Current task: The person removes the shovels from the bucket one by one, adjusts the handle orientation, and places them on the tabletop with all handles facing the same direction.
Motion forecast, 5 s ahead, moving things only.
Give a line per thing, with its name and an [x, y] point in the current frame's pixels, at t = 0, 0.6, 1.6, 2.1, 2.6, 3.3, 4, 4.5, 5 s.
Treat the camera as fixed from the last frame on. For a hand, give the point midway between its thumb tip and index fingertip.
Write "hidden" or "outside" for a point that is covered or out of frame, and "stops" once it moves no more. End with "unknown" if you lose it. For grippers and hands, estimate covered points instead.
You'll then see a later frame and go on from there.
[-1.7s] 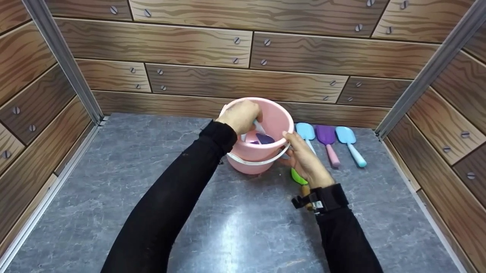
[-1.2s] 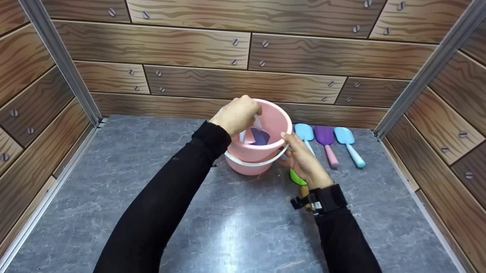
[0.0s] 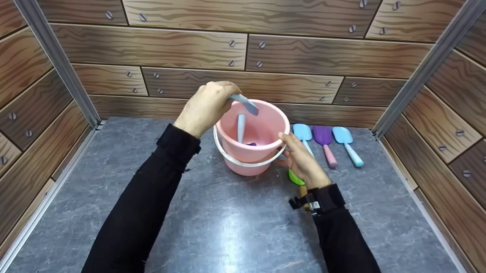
light blue toy shovel with pointed blade: [245, 102] [231, 88] [196, 99] [194, 112] [198, 128] [204, 132] [208, 132] [205, 134] [204, 138]
left hand: [244, 104] [229, 92] [198, 106] [192, 118] [193, 128] [200, 134] [203, 145] [201, 156] [206, 152]

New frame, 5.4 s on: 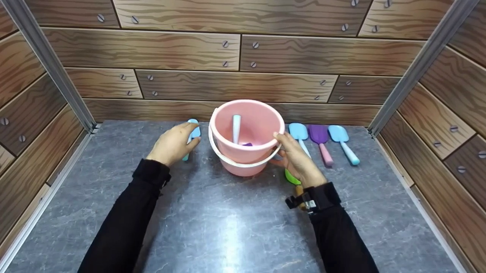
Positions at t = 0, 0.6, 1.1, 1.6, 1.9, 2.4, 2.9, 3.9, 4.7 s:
left hand: [208, 135] [224, 122] [242, 124] [252, 135] [256, 143] [261, 149] [252, 151] [252, 143] [254, 129]

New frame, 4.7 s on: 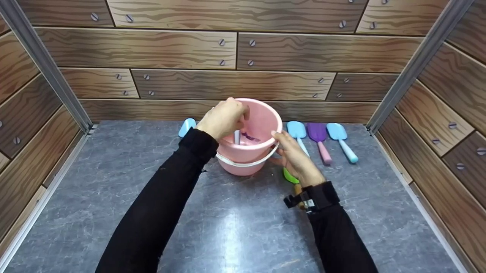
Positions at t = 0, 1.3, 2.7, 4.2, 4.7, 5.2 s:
purple toy shovel with pink handle: [246, 134] [234, 108] [203, 91] [168, 123] [160, 133] [159, 140]
left hand: [251, 128] [238, 110] [210, 102] [177, 130] [170, 139] [167, 145]

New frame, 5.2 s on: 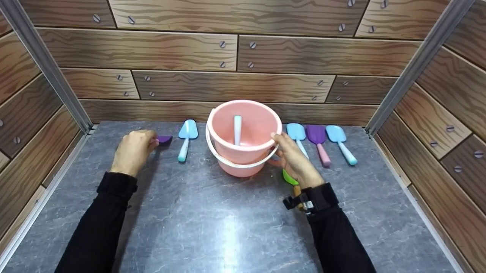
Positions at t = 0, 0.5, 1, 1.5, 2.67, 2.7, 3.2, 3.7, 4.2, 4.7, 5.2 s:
left hand: [167, 146] [166, 150] [167, 155] [171, 155] [178, 145] [179, 145] [188, 134] [196, 127] [212, 120] [227, 120] [242, 124]

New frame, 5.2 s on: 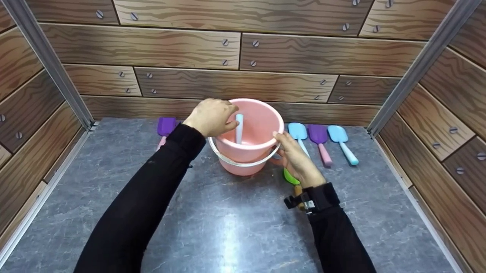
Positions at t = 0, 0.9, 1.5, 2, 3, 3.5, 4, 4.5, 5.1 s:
left hand: [244, 122] [252, 129] [248, 131] [249, 131] [255, 123] [254, 128] [253, 142] [252, 133] [251, 119]

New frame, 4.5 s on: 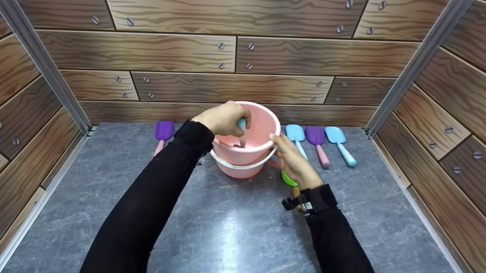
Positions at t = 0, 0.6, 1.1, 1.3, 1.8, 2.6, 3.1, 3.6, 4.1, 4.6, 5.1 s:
light blue toy shovel with teal handle tip: [241, 137] [240, 129] [237, 119] [235, 116] [228, 102] [211, 89] [194, 91] [179, 102] [168, 111] [157, 116] [148, 122]
left hand: [249, 136] [247, 122] [244, 113] [241, 112] [233, 102] [212, 95] [195, 96] [184, 105] [174, 116] [163, 118] [153, 122]

